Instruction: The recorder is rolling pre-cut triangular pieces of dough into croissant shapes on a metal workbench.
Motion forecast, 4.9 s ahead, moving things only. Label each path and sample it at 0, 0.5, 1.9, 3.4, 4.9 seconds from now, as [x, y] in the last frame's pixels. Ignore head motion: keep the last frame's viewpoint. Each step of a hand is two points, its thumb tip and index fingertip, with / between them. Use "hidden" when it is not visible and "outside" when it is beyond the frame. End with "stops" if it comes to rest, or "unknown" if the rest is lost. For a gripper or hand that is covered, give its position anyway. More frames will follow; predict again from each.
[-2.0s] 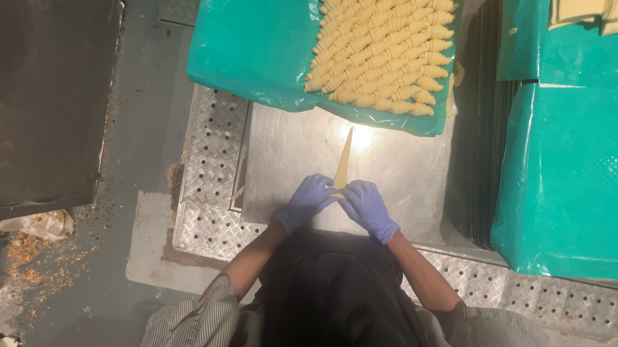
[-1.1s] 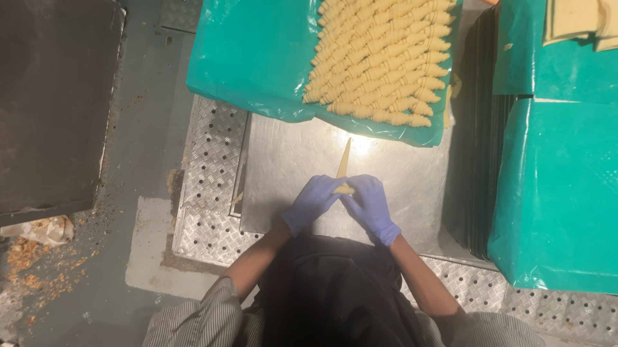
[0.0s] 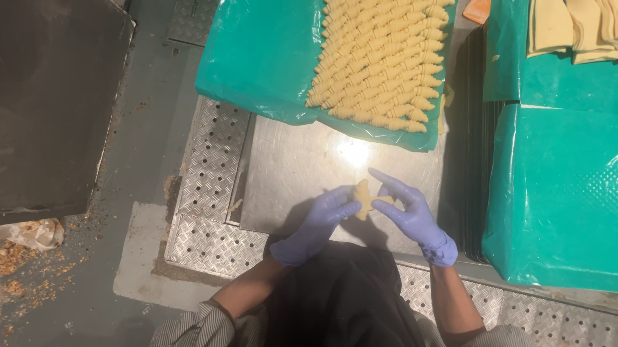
triangular dough piece for a croissant: [362, 199] [363, 202] [361, 200] [370, 175] [311, 82]
left hand: [359, 205]/[367, 191] [360, 207]/[369, 192] [359, 206]/[367, 195] [366, 178]/[373, 167] [309, 80]/[309, 74]
right hand: [371, 206]/[370, 172] [374, 204]/[372, 171] [370, 203]/[371, 174] [378, 170]/[384, 147] [513, 145]/[525, 125]

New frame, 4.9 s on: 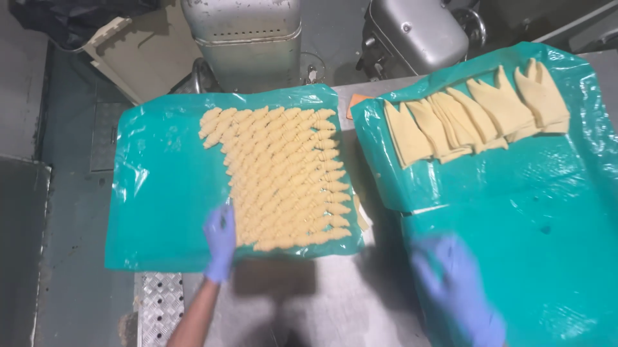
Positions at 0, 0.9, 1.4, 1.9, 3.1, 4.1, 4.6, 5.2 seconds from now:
triangular dough piece for a croissant: [409, 137] [401, 129] [375, 137] [282, 325] [289, 327] [295, 307] [294, 314] [295, 330]
left hand: [232, 210]/[230, 203] [278, 324]/[277, 315] [314, 334]/[305, 310] [278, 341]/[281, 322] outside outside/[306, 346] outside/[304, 346] outside
right hand: [414, 258]/[416, 243] [414, 152]/[415, 143] [389, 163]/[391, 155] [302, 345]/[294, 344] [284, 316]/[279, 317] [293, 228]/[287, 234] [291, 244]/[287, 242] outside

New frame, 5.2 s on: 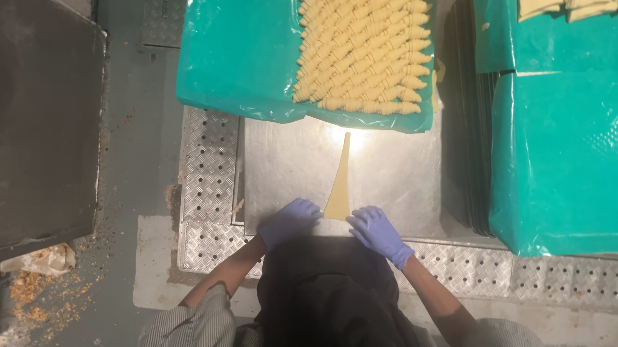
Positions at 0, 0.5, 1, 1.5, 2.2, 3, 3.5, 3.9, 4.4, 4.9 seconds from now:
left hand: [317, 225]/[318, 217] [326, 218]/[327, 217] [332, 216]/[336, 201] [324, 223]/[324, 217] [332, 216]/[330, 207] [327, 216]/[326, 214] [331, 215]/[330, 210] [333, 217]/[332, 208] [332, 215]/[331, 205] [334, 210]/[332, 199]
right hand: [351, 232]/[350, 217] [350, 223]/[349, 217] [345, 217]/[344, 209] [344, 228]/[343, 217] [337, 217]/[343, 211] [338, 221]/[341, 215] [339, 218]/[340, 211] [339, 217]/[339, 210] [338, 216]/[340, 208] [337, 211]/[338, 202]

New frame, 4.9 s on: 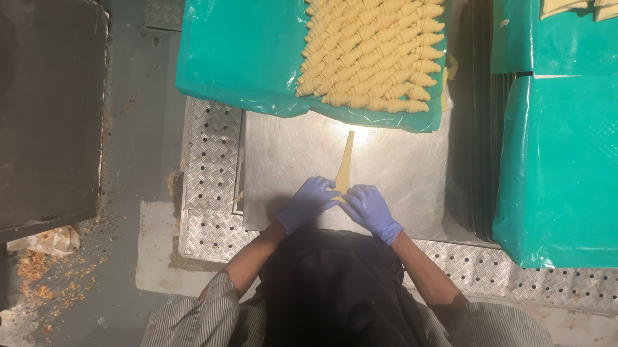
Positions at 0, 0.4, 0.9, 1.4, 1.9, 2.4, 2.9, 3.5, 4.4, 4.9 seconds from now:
triangular dough piece for a croissant: [343, 179] [343, 178] [344, 180] [344, 175] [357, 175] [362, 178] [369, 184] stops
left hand: [339, 203]/[338, 193] [340, 197]/[340, 186] [341, 192]/[341, 179] [344, 182]/[348, 170] [349, 181]/[359, 174] [359, 188]/[368, 172] [364, 193]/[375, 176] [361, 188]/[371, 173] [365, 191]/[372, 173] [365, 192]/[375, 177]
right hand: [342, 205]/[344, 196] [342, 199]/[343, 188] [344, 193]/[346, 182] [347, 187]/[356, 163] [363, 180]/[362, 148] [369, 187]/[368, 152] [376, 188]/[374, 155] [378, 189]/[377, 156] stops

